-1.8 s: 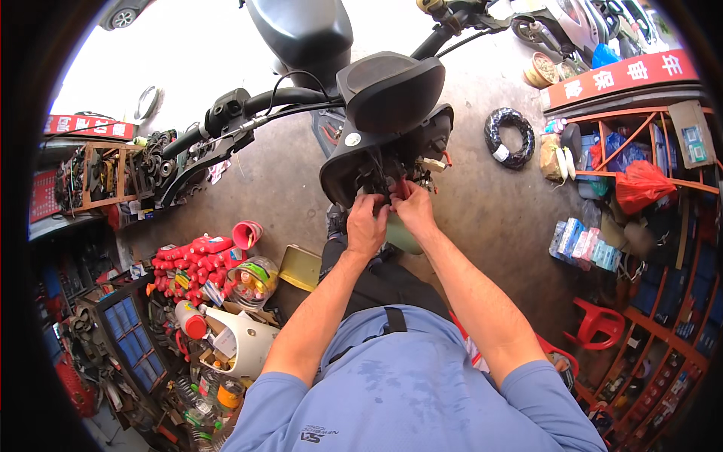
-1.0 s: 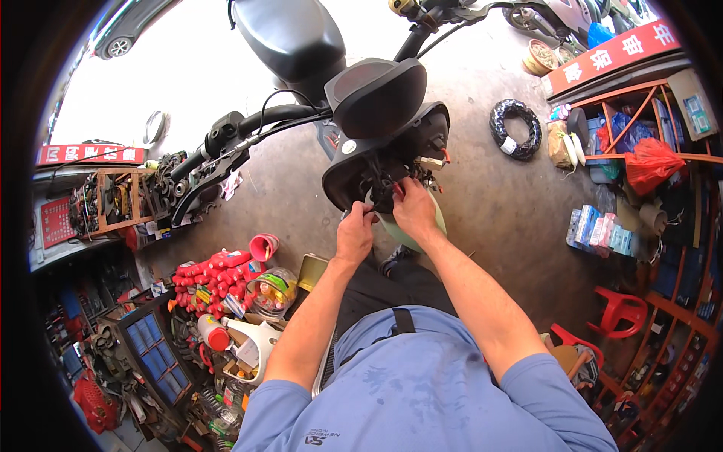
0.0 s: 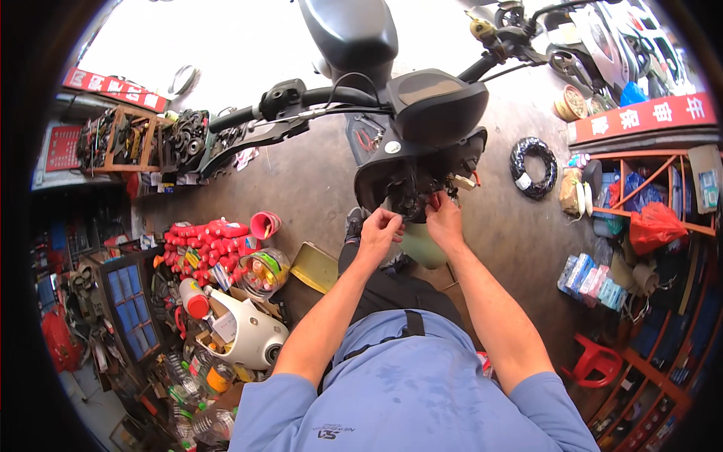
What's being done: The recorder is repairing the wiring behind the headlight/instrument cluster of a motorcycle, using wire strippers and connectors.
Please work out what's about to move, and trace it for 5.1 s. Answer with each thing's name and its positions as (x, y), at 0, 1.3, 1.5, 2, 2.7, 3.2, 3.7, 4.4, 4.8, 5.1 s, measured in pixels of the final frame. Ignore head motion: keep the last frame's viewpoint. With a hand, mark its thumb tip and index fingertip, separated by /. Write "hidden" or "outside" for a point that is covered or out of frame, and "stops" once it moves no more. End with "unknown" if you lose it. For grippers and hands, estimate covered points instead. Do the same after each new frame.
red-handled wire cutters: (434, 201) (451, 201) (453, 204) (448, 209) (449, 211) (426, 196) (452, 200) (440, 219) (446, 209) (445, 198)
wire bundle with connectors: (413, 201) (425, 200) (425, 200) (431, 196) (419, 203) (414, 194) (426, 205) (423, 200) stops
left hand: (397, 217)/(396, 220) (321, 244)/(314, 236) (357, 216)/(354, 207) (423, 186)/(410, 180) (401, 190)/(402, 187) (414, 194)/(416, 187) (418, 214)/(414, 201) (423, 185)/(415, 187) (421, 187)/(417, 192) (414, 190)/(410, 195)
right hand: (430, 205)/(433, 200) (441, 208)/(441, 204) (443, 211)/(443, 207) (440, 214)/(441, 212) (438, 215)/(441, 210) (425, 204)/(427, 196) (440, 205)/(439, 199) (431, 215)/(430, 219) (438, 207)/(441, 208) (440, 197)/(443, 196)

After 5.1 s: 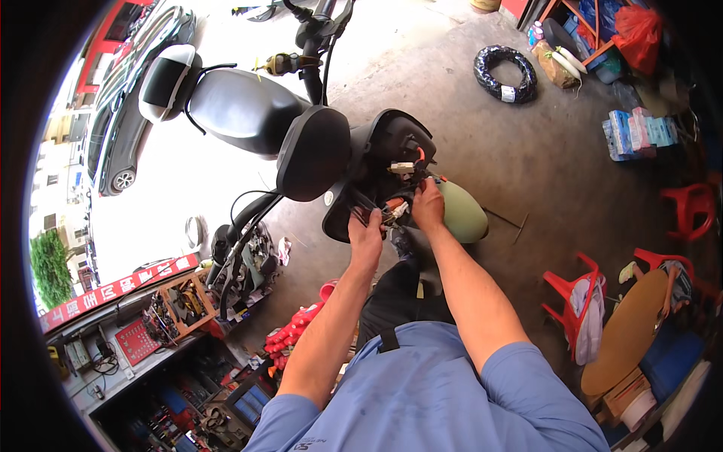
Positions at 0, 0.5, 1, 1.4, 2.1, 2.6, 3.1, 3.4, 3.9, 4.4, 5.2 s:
red-handled wire cutters: (424, 184) (424, 208) (428, 188) (444, 201) (427, 211) (439, 219) (438, 227) (449, 225) (455, 227) (427, 214) (410, 192)
black handlebar cable: (260, 217) (260, 217) (260, 217) (260, 217) (260, 217) (260, 217) (291, 229) (289, 225) (282, 234) (279, 225) (275, 235)
left hand: (378, 210)/(379, 216) (380, 206)/(380, 213) (381, 206)/(380, 210) (369, 211)/(370, 208) (283, 232)/(287, 226) (261, 230)/(264, 222) (271, 231)/(274, 233) (293, 204)/(304, 208) (289, 207)/(301, 222) (292, 195)/(302, 206) (288, 207)/(299, 221)
right hand: (418, 188)/(422, 184) (414, 210)/(416, 209) (422, 189)/(425, 186) (435, 204)/(439, 205) (416, 215)/(418, 215) (430, 224)/(430, 223) (428, 232)/(429, 231) (440, 231)/(439, 230) (445, 232)/(444, 232) (414, 219)/(415, 222) (382, 190)/(380, 183)

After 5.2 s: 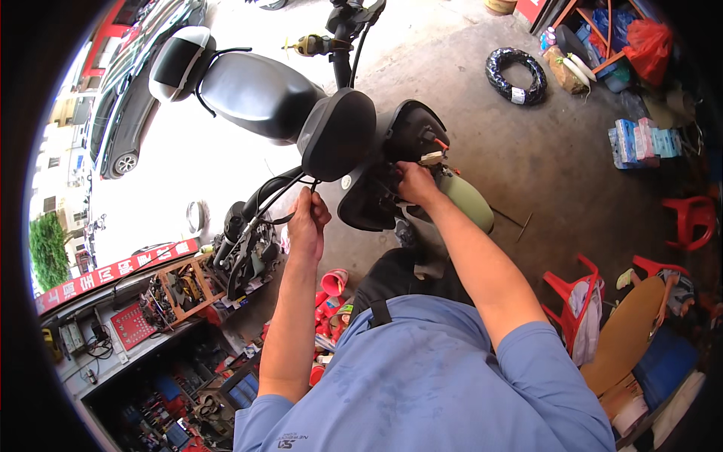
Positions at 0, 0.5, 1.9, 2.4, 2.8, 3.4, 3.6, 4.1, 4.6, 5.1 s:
red-handled wire cutters: (427, 181) (417, 166) (407, 166) (424, 176) (408, 168) (429, 171) (426, 166) (411, 165) hidden hidden
black handlebar cable: (291, 215) (297, 214) (291, 215) (299, 201) (285, 215) (307, 199) (300, 203) (305, 205) (292, 208) (293, 207)
left hand: (305, 188)/(316, 202) (310, 185)/(321, 194) (305, 183)/(315, 198) (313, 171)/(326, 183) (299, 181)/(310, 192) (321, 176)/(337, 183) (314, 182)/(329, 186) (333, 193)/(331, 187) (313, 188)/(320, 192) (318, 186)/(326, 193)
right hand: (397, 179)/(394, 172) (406, 177)/(408, 176) (397, 166)/(400, 170) (412, 177)/(414, 181) (397, 171)/(398, 174) (416, 172)/(417, 174) (414, 168)/(419, 170) (399, 168)/(402, 169) (398, 165)/(401, 167) (406, 174)/(412, 181)

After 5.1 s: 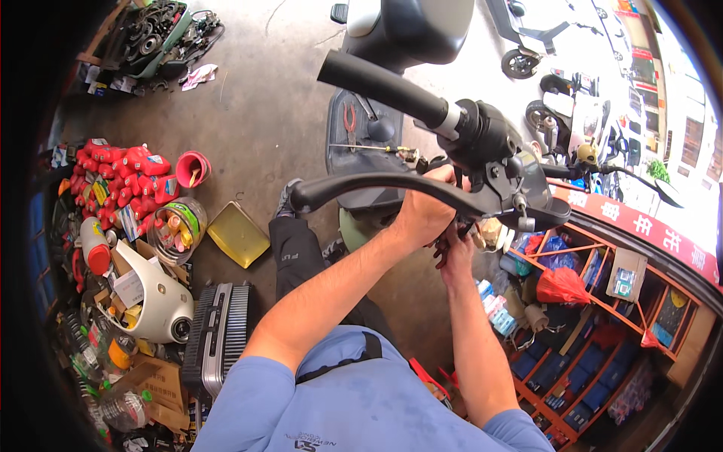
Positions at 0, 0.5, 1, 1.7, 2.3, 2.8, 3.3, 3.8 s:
red-handled wire cutters: hidden hidden hidden (459, 248) (440, 223) (450, 205) (473, 221) (483, 234)
black handlebar cable: (452, 175) (452, 179) (448, 177) (462, 191) (457, 171) (483, 193) (499, 208) hidden
left hand: (469, 187)/(454, 191) (473, 190)/(472, 172) (461, 184)/(466, 169) (473, 182)/(473, 171) (468, 170)/(457, 151) (466, 226)/(471, 209) (465, 221)/(474, 197) (460, 227)/(459, 208)
right hand: (451, 223)/(447, 231) (455, 221)/(450, 221) (455, 217)/(451, 221) (457, 244)/(451, 236) (433, 237)/(425, 231) (431, 224)/(431, 214) (462, 231)/(467, 222) (466, 247)/(467, 239)

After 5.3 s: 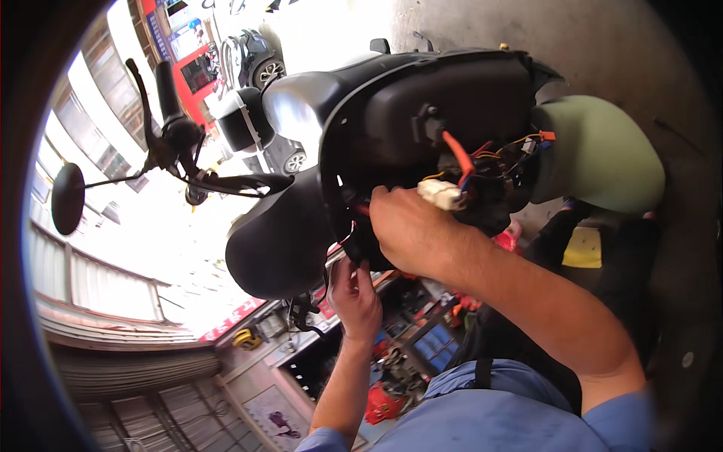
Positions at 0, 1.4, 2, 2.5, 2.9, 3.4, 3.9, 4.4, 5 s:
left hand: (363, 264)/(362, 254) (372, 264)/(361, 261) (373, 265)/(358, 257) (376, 263)/(364, 257) (377, 263)/(365, 257) (378, 261)/(365, 255) (381, 256)/(368, 255) (379, 262)/(372, 266) (379, 263)/(362, 262)
right hand: (393, 228)/(390, 213) (406, 209)/(392, 187) (389, 162)/(405, 148) (386, 168)/(401, 156) (388, 160)/(402, 147) (399, 148)/(410, 136) (402, 129)/(411, 116) (412, 111)/(419, 98) (483, 77)/(482, 64)

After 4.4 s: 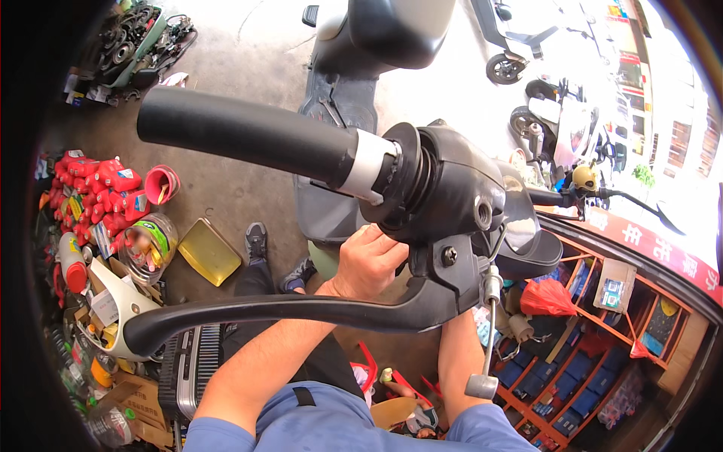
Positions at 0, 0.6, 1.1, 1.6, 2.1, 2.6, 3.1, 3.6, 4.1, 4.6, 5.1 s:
red-handled wire cutters: hidden hidden hidden hidden hidden hidden hidden hidden (421, 285) (397, 321) (417, 332)
left hand: (398, 249)/(400, 250) (400, 251)/(413, 245) (397, 252)/(414, 244) (397, 252)/(414, 243) (400, 250)/(414, 242) (395, 254)/(412, 243) (404, 251)/(414, 242) (403, 258)/(416, 243) (376, 263)/(392, 259) (401, 290)/(410, 274) (420, 245)/(414, 216)
right hand: (463, 235)/(455, 223) (451, 244)/(447, 234) (416, 254)/(420, 246) (421, 250)/(420, 242) (423, 249)/(421, 242) (423, 252)/(419, 246) (431, 253)/(425, 249) (417, 260)/(412, 261) (407, 287)/(401, 285) (392, 325)/(383, 322) (412, 334)/(405, 330)

